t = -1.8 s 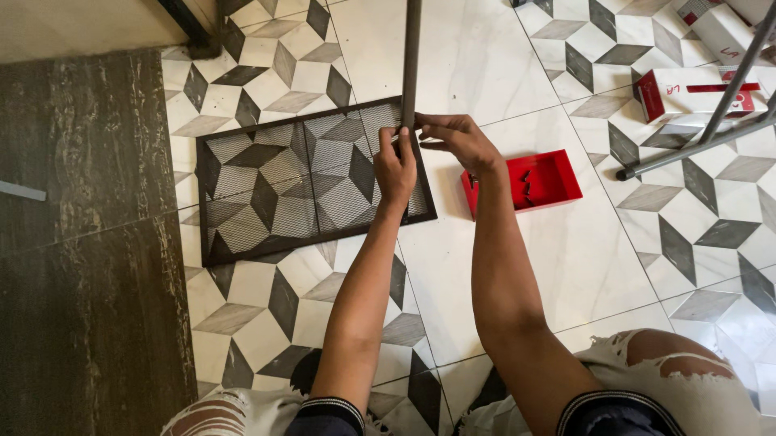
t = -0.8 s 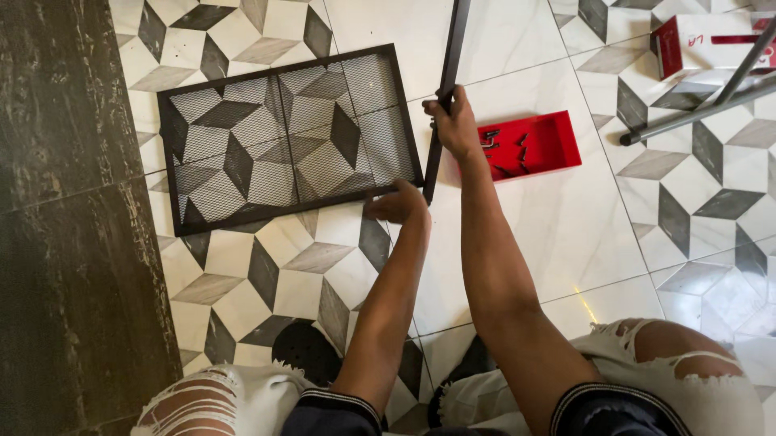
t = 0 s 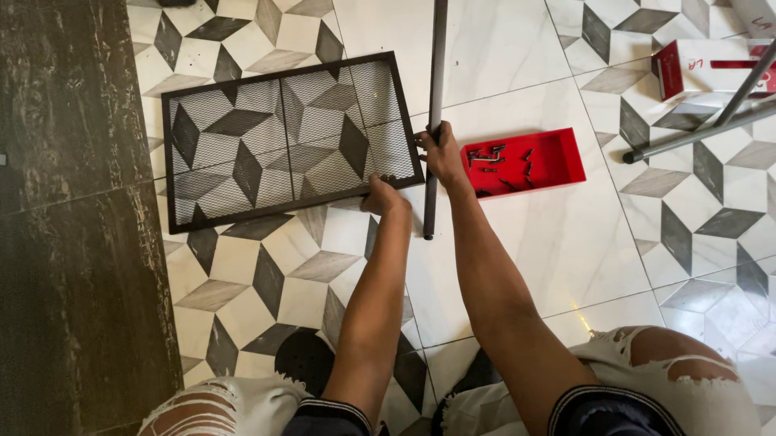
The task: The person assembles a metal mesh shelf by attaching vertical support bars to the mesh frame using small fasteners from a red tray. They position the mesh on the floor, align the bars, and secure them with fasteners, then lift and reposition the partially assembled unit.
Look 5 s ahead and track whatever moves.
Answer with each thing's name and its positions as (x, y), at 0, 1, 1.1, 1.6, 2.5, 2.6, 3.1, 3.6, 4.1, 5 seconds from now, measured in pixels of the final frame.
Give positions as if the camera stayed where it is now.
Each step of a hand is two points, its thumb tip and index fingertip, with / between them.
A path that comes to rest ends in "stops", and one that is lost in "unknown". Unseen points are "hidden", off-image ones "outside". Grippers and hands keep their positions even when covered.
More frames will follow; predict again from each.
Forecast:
black metal mesh shelf panel: (289, 140) (229, 55) (241, 63) (255, 130) (211, 262) (212, 262) (210, 280) (206, 279) stops
long dark metal support bar: (435, 117) outside outside outside (308, 170) (307, 175) (327, 167) (317, 174) (320, 167) (322, 161)
left hand: (372, 172)/(371, 186) (336, 68)/(303, 84) (319, 73)/(293, 91) (230, 170)/(229, 171) (214, 349)/(203, 340) (225, 353)/(214, 342) (319, 271)/(265, 249) (308, 242)/(275, 222) (335, 215)/(330, 199) (332, 207)/(342, 194)
right hand: (425, 133)/(430, 131) (413, 13)/(416, 3) (414, 1)/outside (425, 17)/(423, 7) (323, 211)/(310, 189) (326, 219)/(312, 195) (334, 203)/(324, 172) (319, 198)/(307, 170) (322, 203)/(312, 173) (344, 211)/(325, 183)

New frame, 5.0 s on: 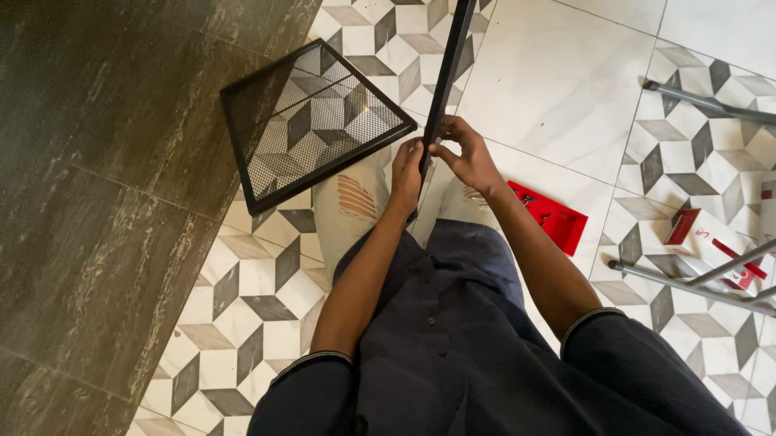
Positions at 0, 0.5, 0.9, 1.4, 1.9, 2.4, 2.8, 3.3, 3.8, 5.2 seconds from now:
long dark metal support bar: (439, 107) (438, 97) (440, 95) (428, 99) (435, 107) (433, 104) (431, 101) (442, 96) (440, 97) (439, 82)
left hand: (418, 143)/(428, 141) (408, 136)/(401, 128) (394, 129)/(408, 128) (392, 138)/(404, 136) (394, 139)/(409, 142) (398, 140)/(417, 146) stops
right hand: (431, 146)/(434, 120) (430, 148)/(432, 121) (431, 149)/(432, 122) (430, 150)/(425, 125) (431, 151)/(428, 125) (430, 151)/(429, 123) (430, 154)/(438, 129) (431, 153)/(439, 148) (431, 155)/(439, 155) (427, 149)/(433, 155)

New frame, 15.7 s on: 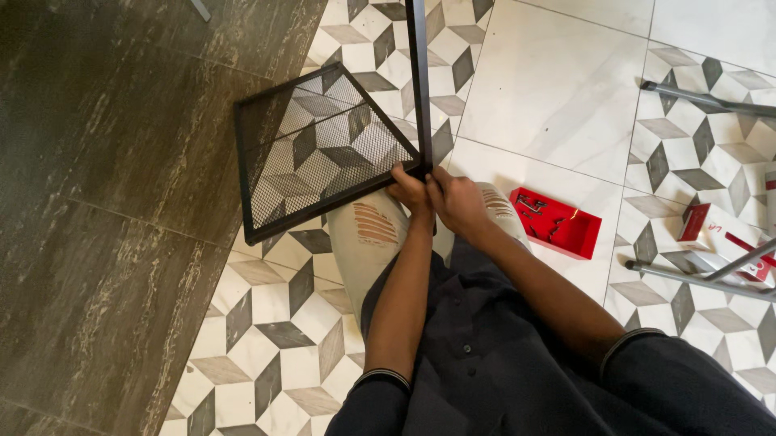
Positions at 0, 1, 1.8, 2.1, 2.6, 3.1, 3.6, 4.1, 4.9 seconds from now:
black metal mesh shelf panel: (318, 151) (316, 156) (315, 156) (317, 152) (318, 155) (317, 162) (345, 153) (361, 145) (350, 147)
long dark metal support bar: (423, 114) (420, 117) (419, 116) (416, 117) (419, 123) (411, 150) (421, 143) (399, 112) (399, 129)
left hand: (399, 164)/(419, 169) (396, 169)/(415, 172) (393, 170)/(410, 173) (394, 171)/(414, 171) (392, 170)/(413, 170) (394, 172)/(411, 178) (412, 170)/(427, 171) (413, 172)/(423, 174) (401, 180)/(419, 181)
right hand: (428, 181)/(432, 177) (426, 180)/(431, 182) (426, 184)/(429, 186) (422, 158)/(427, 148) (440, 135)/(411, 147) (470, 161)/(449, 170) (518, 199)/(513, 194) (513, 227)/(515, 220) (512, 229)/(515, 228)

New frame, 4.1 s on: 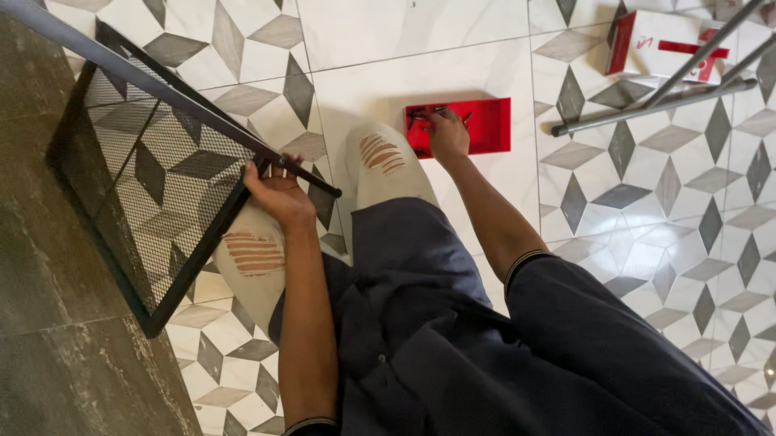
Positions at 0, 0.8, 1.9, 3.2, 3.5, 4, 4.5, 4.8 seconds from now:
black metal mesh shelf panel: (152, 176) (145, 179) (109, 207) stops
long dark metal support bar: (172, 97) (198, 111) (205, 131) (210, 125) (207, 123) (204, 122) stops
small silver hex key: hidden hidden (272, 191) (257, 203) (257, 203) (259, 204) (264, 199) (265, 198)
left hand: (248, 166)/(267, 155) (245, 175)/(269, 163) (226, 178)/(252, 164) (227, 177)/(258, 167) (228, 177)/(254, 167) (227, 180)/(257, 169) stops
right hand: (429, 130)/(428, 120) (429, 130)/(433, 127) (284, 196)/(284, 186) (265, 211)/(260, 201) (262, 210)/(258, 199) (266, 212)/(268, 205) (270, 207)/(273, 203) (271, 204)/(274, 201)

